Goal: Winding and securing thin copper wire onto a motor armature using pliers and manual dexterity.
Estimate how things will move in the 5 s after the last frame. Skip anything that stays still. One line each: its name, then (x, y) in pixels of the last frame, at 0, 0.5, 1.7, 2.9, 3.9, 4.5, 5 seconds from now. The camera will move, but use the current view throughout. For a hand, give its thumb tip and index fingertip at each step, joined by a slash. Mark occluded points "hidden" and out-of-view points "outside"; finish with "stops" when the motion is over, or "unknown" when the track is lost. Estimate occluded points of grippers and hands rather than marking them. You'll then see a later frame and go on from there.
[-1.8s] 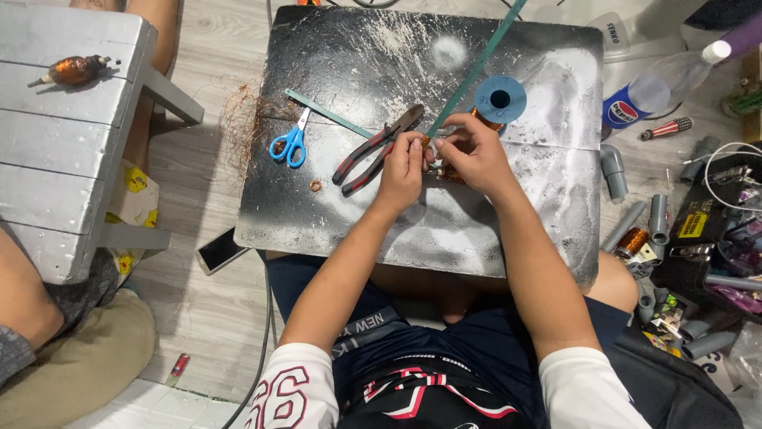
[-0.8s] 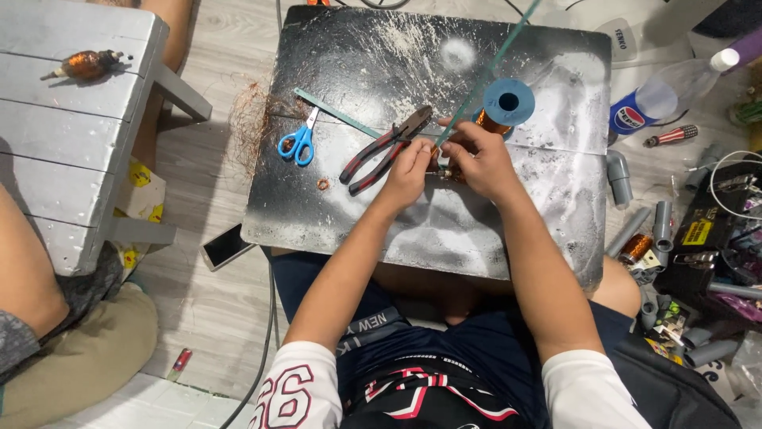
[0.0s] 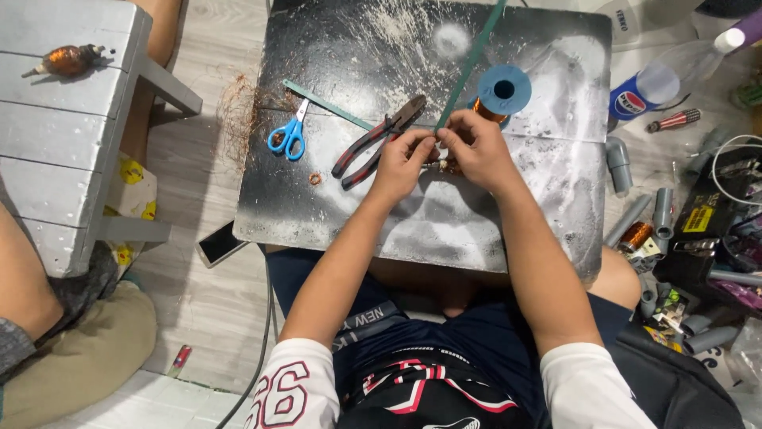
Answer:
long teal hacksaw blade with copper-wound end: (473, 57) (462, 52) (482, 55) (515, 59) (515, 57) (516, 60) (504, 64)
left hand: (433, 138)/(438, 139) (428, 133)/(434, 135) (429, 140)/(429, 137) (411, 128)/(422, 133) (426, 139)/(419, 133) (423, 135)/(421, 132) (420, 131)/(419, 132)
right hand: (439, 131)/(443, 130) (443, 132)/(441, 114) (436, 129)/(441, 129) (427, 140)/(432, 140) (435, 133)/(433, 118) stops

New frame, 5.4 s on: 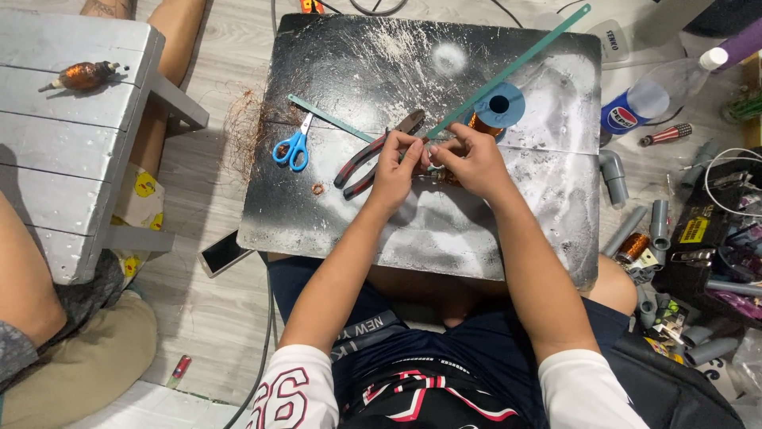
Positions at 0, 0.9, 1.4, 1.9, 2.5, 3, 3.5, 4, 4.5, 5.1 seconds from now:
long teal hacksaw blade with copper-wound end: (500, 77) (501, 76) (502, 71) (499, 68) (502, 70) (505, 70) (524, 79) (536, 103) (531, 98) (528, 101)
left hand: (419, 141)/(420, 145) (414, 138)/(414, 142) (413, 135)/(414, 140) (413, 137)/(415, 138) (410, 137)/(411, 134) (409, 141)/(410, 143) (414, 143)/(416, 151) (422, 145)/(425, 148) (414, 138)/(425, 148) (433, 155)/(425, 151)

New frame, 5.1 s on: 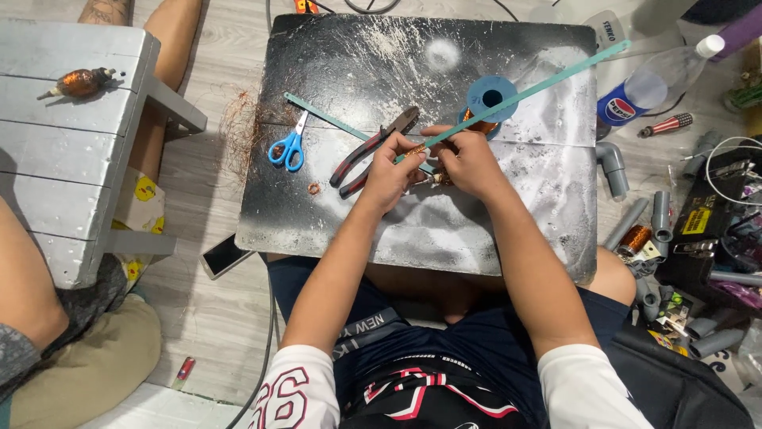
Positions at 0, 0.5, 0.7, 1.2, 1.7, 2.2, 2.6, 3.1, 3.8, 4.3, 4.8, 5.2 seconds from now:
long teal hacksaw blade with copper-wound end: (519, 97) (500, 80) (486, 75) (487, 70) (491, 69) (496, 71) (494, 72) (477, 64) (483, 67) (483, 71) (490, 75) (485, 72)
left hand: (426, 154)/(419, 150) (422, 149)/(420, 153) (418, 145)/(420, 154) (413, 140)/(417, 152) (412, 139)/(418, 149) (408, 138)/(415, 156) (413, 140)/(412, 139) (426, 149)/(425, 146) (411, 141)/(422, 148) (424, 148)/(426, 146) stops

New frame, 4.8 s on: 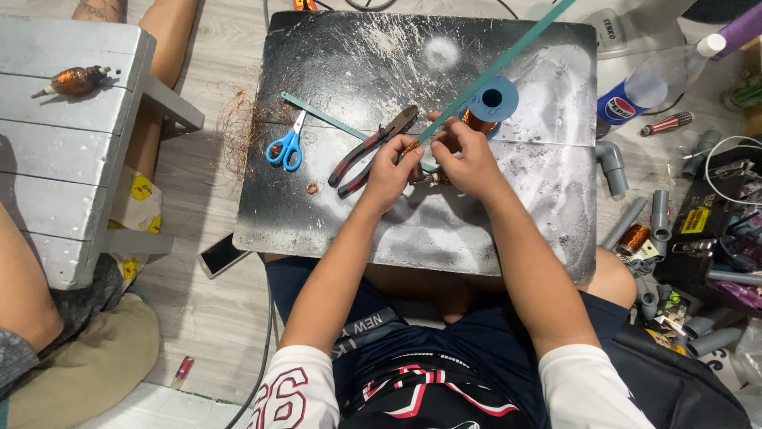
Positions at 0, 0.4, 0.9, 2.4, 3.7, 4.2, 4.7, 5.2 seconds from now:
long teal hacksaw blade with copper-wound end: (491, 73) (485, 70) (458, 67) (460, 68) stops
left hand: (423, 150)/(423, 154) (423, 152)/(425, 159) (423, 148)/(434, 160) (417, 146)/(432, 156) (411, 139)/(423, 164) (411, 138)/(415, 136) (424, 147)/(426, 147) (434, 161)/(434, 139)

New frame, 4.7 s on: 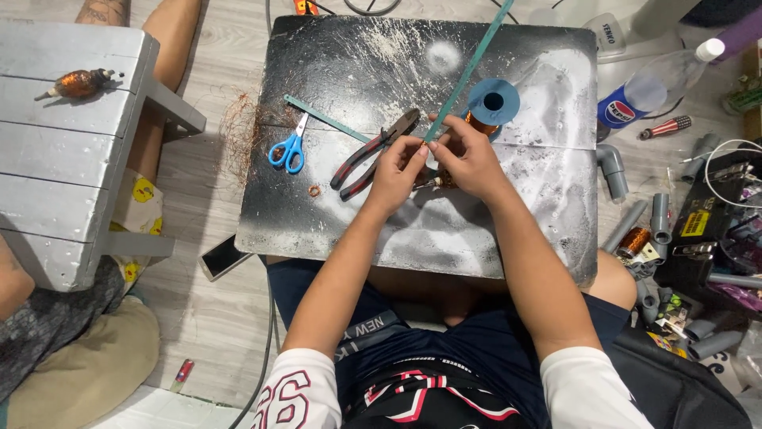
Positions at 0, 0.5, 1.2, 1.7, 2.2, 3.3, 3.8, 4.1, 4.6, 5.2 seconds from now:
left hand: (425, 148)/(428, 148) (435, 162)/(435, 141) (427, 153)/(440, 150) (421, 147)/(435, 160) (422, 148)/(435, 162) (421, 151)/(437, 159) (420, 149)/(423, 145) (420, 147)/(428, 147) (429, 153)/(427, 141) (424, 153)/(418, 149)

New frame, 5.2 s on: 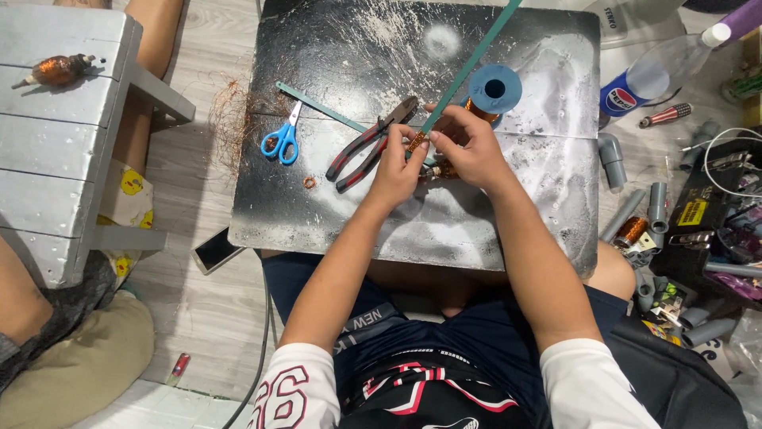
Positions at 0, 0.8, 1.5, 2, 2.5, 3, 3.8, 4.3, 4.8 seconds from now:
long teal hacksaw blade with copper-wound end: (472, 62) (480, 59) (483, 46) (477, 41) (479, 40) (484, 39) (486, 45) (489, 45) (494, 44)
left hand: (421, 144)/(414, 140) (427, 143)/(418, 141) (428, 142)/(430, 140) (425, 143)/(415, 137) (427, 143)/(419, 142) (422, 141)/(421, 137) (412, 134)/(424, 147) (412, 132)/(422, 151) (415, 132)/(414, 133)

